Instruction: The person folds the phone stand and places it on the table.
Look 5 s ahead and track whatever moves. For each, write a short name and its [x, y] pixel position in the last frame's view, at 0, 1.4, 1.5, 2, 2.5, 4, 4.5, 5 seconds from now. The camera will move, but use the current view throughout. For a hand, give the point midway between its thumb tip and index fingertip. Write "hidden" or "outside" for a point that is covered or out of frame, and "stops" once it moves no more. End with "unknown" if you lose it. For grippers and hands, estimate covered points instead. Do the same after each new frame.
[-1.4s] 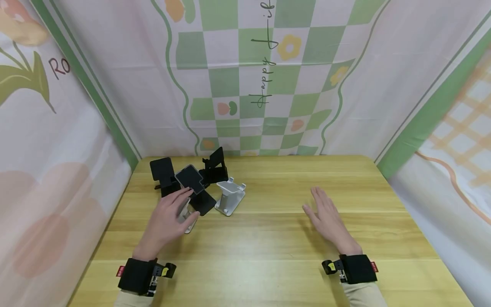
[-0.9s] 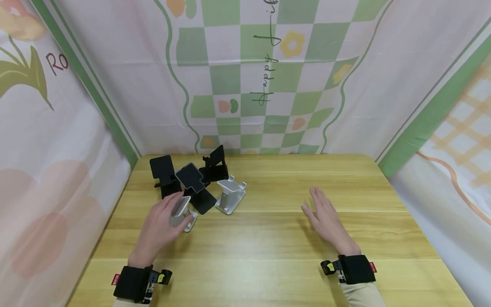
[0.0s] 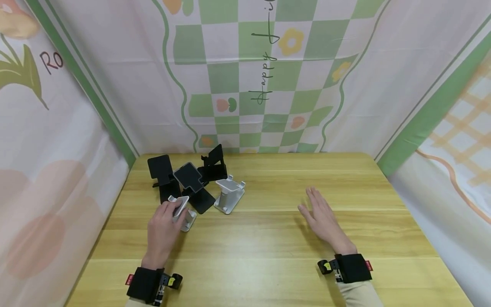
white folding phone stand: [183, 213] [221, 200] [228, 197] [247, 207] [252, 213] [250, 187] stops
left hand: [191, 208] [219, 187] [225, 185] [247, 187] [256, 194] [249, 169] [255, 174] [259, 178]

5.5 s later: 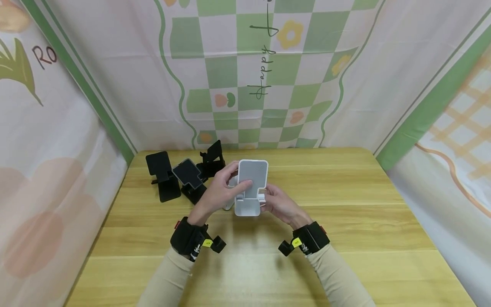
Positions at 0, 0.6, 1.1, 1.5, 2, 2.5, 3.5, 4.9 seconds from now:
left hand: [259, 174] [261, 177] [260, 178] [261, 178] [261, 178] [260, 179] [261, 176] [272, 173]

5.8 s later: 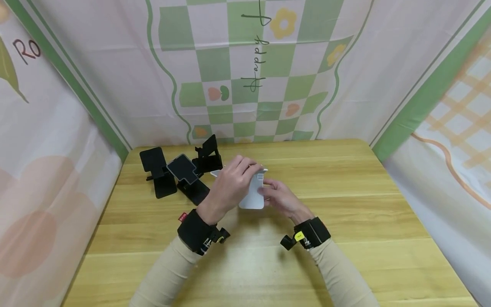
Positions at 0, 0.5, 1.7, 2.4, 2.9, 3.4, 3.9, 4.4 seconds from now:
white folding phone stand: [254, 189] [259, 189] [259, 182] [260, 179] [260, 182] stops
left hand: [265, 169] [268, 180] [268, 192] [273, 190] [257, 167] [257, 172] [257, 175] [258, 176]
right hand: [263, 187] [265, 186] [269, 184] [271, 179] stops

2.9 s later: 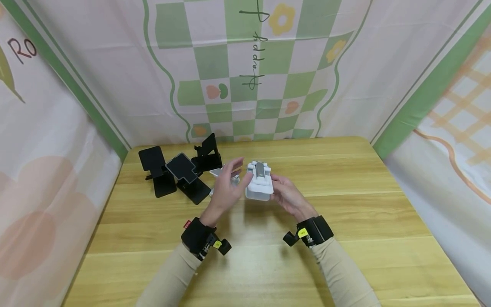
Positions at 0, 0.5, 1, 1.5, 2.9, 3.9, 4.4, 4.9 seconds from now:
white folding phone stand: [259, 181] [259, 182] [259, 182] [259, 182] [259, 184] [277, 172] stops
left hand: [256, 166] [256, 170] [256, 174] [258, 174] [258, 177] [258, 186] [257, 187] [255, 189]
right hand: [271, 179] [271, 179] [273, 179] [272, 178] [273, 179] [293, 167] [292, 169] [293, 171]

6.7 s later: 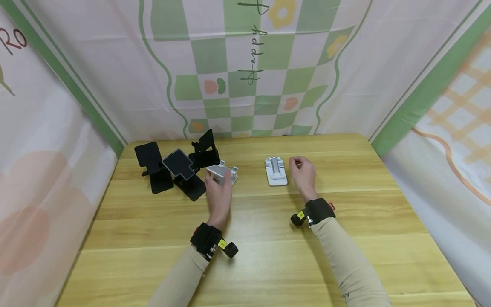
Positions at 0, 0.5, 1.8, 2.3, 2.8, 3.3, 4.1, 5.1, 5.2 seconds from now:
white folding phone stand: [223, 175] [224, 174] [236, 175] [240, 180] [241, 183] [241, 184] [246, 181] stops
left hand: [225, 169] [228, 168] [234, 161] [244, 161] [250, 165] [250, 165] [255, 173] stops
right hand: [299, 159] [293, 160] [272, 164] [260, 176] [256, 185] [254, 187] [259, 183] stops

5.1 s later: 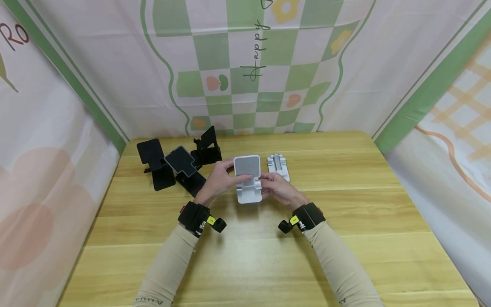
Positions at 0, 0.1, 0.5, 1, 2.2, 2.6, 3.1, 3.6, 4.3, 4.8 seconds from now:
left hand: [258, 171] [258, 171] [258, 170] [256, 168] [260, 165] [260, 167] [259, 165] [259, 169] [259, 179] [260, 183]

